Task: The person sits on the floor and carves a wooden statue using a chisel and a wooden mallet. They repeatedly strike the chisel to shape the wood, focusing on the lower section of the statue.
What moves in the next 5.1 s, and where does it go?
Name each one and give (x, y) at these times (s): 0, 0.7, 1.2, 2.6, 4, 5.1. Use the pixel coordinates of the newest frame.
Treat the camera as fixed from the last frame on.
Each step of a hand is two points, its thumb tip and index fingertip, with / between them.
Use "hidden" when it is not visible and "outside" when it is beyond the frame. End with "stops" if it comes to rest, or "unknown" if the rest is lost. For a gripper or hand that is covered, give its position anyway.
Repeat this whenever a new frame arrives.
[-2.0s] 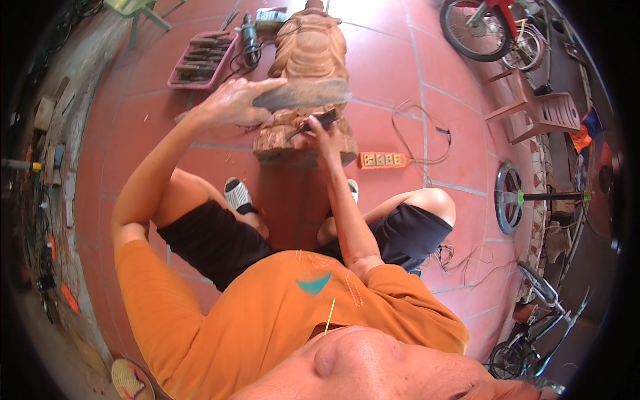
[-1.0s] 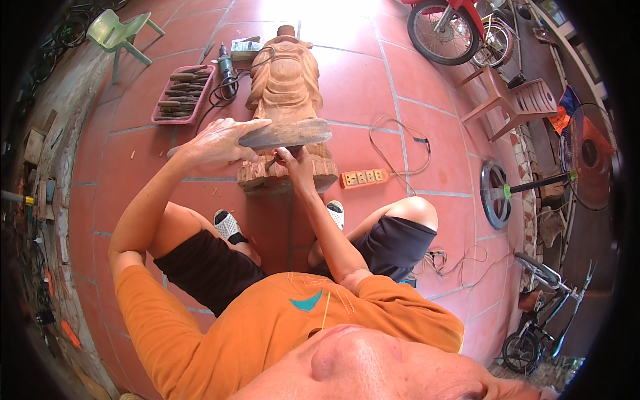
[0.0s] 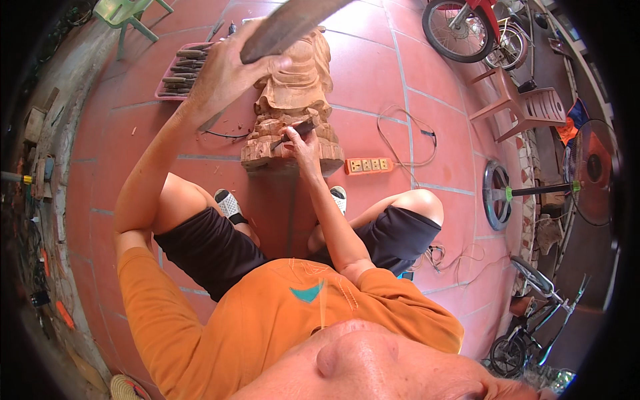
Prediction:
long wooden mallet: (262, 42) (273, 123) (271, 127) (272, 109) (274, 99) (258, 106)
left hand: (283, 66)/(273, 27) (266, 147)/(274, 113) (265, 149)/(273, 117) (270, 129)/(281, 91) (282, 121)/(282, 78) (257, 122)/(270, 88)

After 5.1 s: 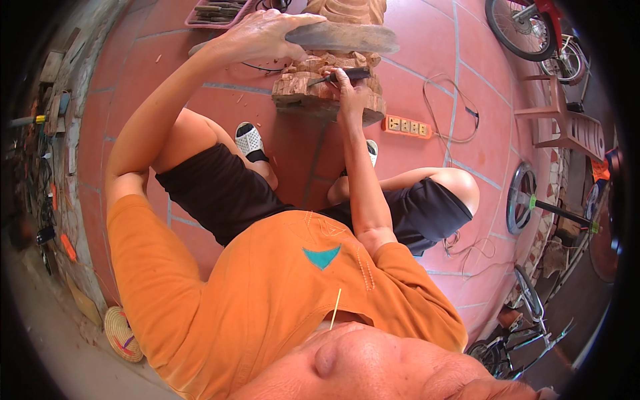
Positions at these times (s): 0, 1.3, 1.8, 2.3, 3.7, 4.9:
long wooden mallet: (302, 36) (309, 51) (268, 25) (247, 78) (248, 105) (250, 97)
dark-handled chisel: (340, 76) (328, 75) (334, 67) (294, 49) (283, 69) (303, 54)
left hand: (298, 53)/(318, 19) (306, 64)/(335, 34) (303, 30)/outside (259, 97)/(251, 78) (258, 115)/(244, 97) (268, 109)/(256, 90)
right hand: (340, 69)/(342, 68) (334, 67)/(337, 65) (328, 65)/(334, 60) (287, 61)/(289, 40) (279, 81)/(277, 62) (296, 67)/(298, 50)

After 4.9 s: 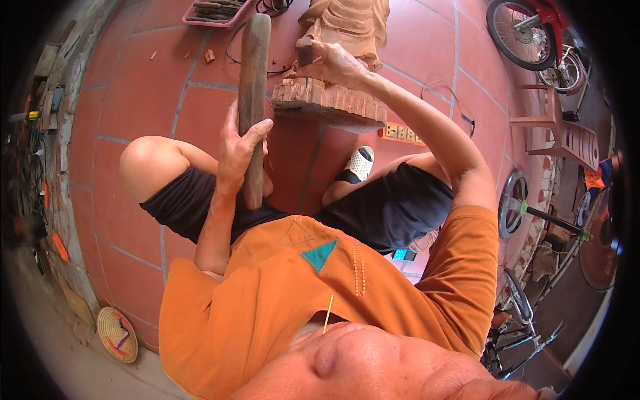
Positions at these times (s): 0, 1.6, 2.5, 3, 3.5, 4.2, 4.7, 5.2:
long wooden mallet: (252, 105) (240, 100) (245, 102) (240, 107) (248, 113) (242, 90) (223, 95) (247, 105)
dark-handled chisel: (306, 60) (295, 68) (293, 63) (296, 60) (316, 49) (293, 66) (291, 64) (311, 61)
left hand: (271, 118)/(258, 98) (263, 123)/(247, 96) (263, 123)/(246, 95) (259, 120)/(243, 96) (264, 122)/(254, 104) (269, 113)/(243, 85) (252, 109)/(228, 85) (266, 119)/(248, 93)
right hand: (299, 73)/(301, 56) (293, 81)/(287, 61) (291, 78)/(287, 61) (291, 76)/(297, 63) (305, 61)/(312, 52) (286, 81)/(291, 63) (286, 82)/(290, 64) (300, 72)/(305, 62)

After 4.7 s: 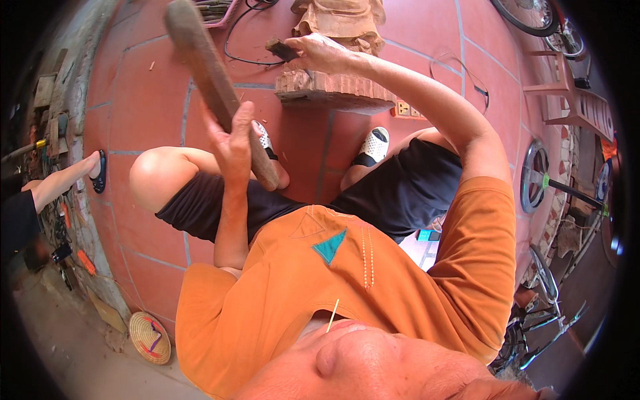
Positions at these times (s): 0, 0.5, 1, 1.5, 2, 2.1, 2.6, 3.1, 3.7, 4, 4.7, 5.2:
long wooden mallet: (220, 95) (247, 101) (215, 75) (279, 50) (291, 37) (293, 30) (303, 38) (301, 43) (292, 30) (306, 33) (299, 52) (295, 36)
dark-handled chisel: (288, 53) (308, 47) (319, 54) (327, 56) (333, 58) (342, 65) (340, 67) (339, 67) (345, 72) stops
left hand: (252, 105)/(225, 85) (268, 113)/(247, 89) (248, 83)/(213, 17) (268, 71)/(288, 23) (281, 57)/(308, 17) (289, 53)/(312, 6) (295, 60)/(328, 14) (294, 65)/(328, 18) (289, 56)/(306, 3) (302, 60)/(327, 4) (289, 66)/(323, 25) (294, 61)/(326, 6)
right hand: (286, 72)/(287, 53) (299, 60)/(302, 49) (310, 67)/(309, 55) (318, 63)/(316, 58) (326, 60)/(327, 54) (333, 63)/(336, 56) (330, 67)/(334, 58) (331, 66)/(334, 57) (338, 69)/(342, 63) (329, 72)/(335, 64) (334, 69)/(339, 63) (326, 76)/(332, 70)

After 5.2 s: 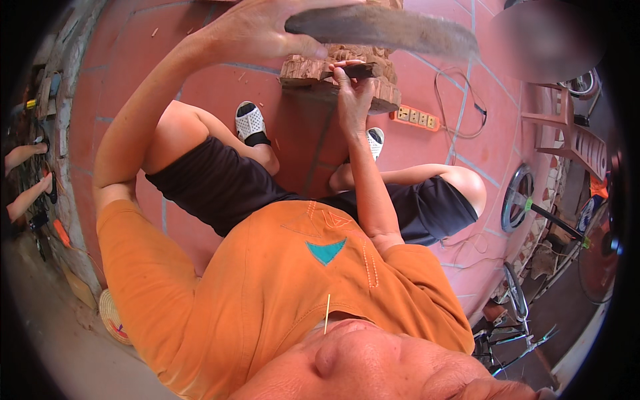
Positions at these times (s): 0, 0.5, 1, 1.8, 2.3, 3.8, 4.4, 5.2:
long wooden mallet: (322, 22) (326, 43) (288, 20) (314, 24) (328, 29) (307, 18) (311, 21) (323, 14)
dark-handled chisel: (352, 71) (349, 70) (348, 72) (338, 66) (341, 65) (343, 59) (339, 52) (343, 53)
left hand: (314, 48)/outside (313, 63)/(364, 24) (284, 44)/outside (316, 55)/outside (326, 61)/(360, 1) (307, 42)/outside (308, 44)/outside (316, 39)/outside
right hand: (336, 69)/(343, 64) (337, 67)/(343, 62) (344, 66)/(351, 61) (323, 65)/(331, 58) (320, 65)/(326, 59) (332, 57)/(339, 51) (326, 52)/(335, 46) (330, 52)/(337, 46)

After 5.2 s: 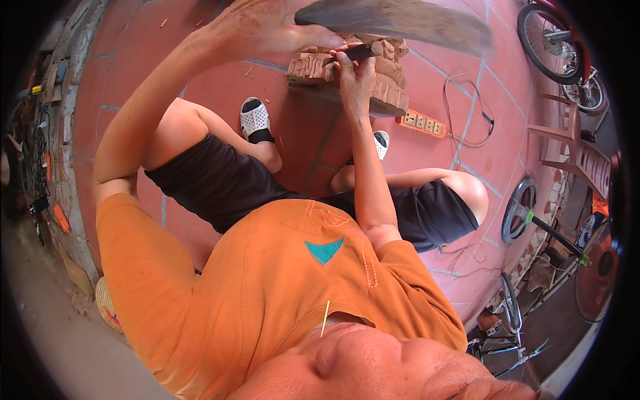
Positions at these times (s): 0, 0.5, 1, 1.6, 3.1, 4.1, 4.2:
long wooden mallet: (332, 14) (348, 15) (341, 10) (307, 37) (325, 22) (311, 26) (302, 37)
dark-handled chisel: (351, 54) (352, 53) (350, 51) (341, 59) (349, 65) (342, 62) (338, 64)
left hand: (324, 40)/outside (333, 42)/outside (321, 38)/outside (300, 49)/(339, 16) (319, 49)/outside (314, 58)/outside (305, 60)/(338, 8)
right hand: (338, 52)/(346, 47) (341, 52)/(346, 44) (337, 51)/(343, 45) (332, 53)/(339, 48) (338, 65)/(345, 58) (324, 65)/(340, 55) (324, 65)/(340, 56)

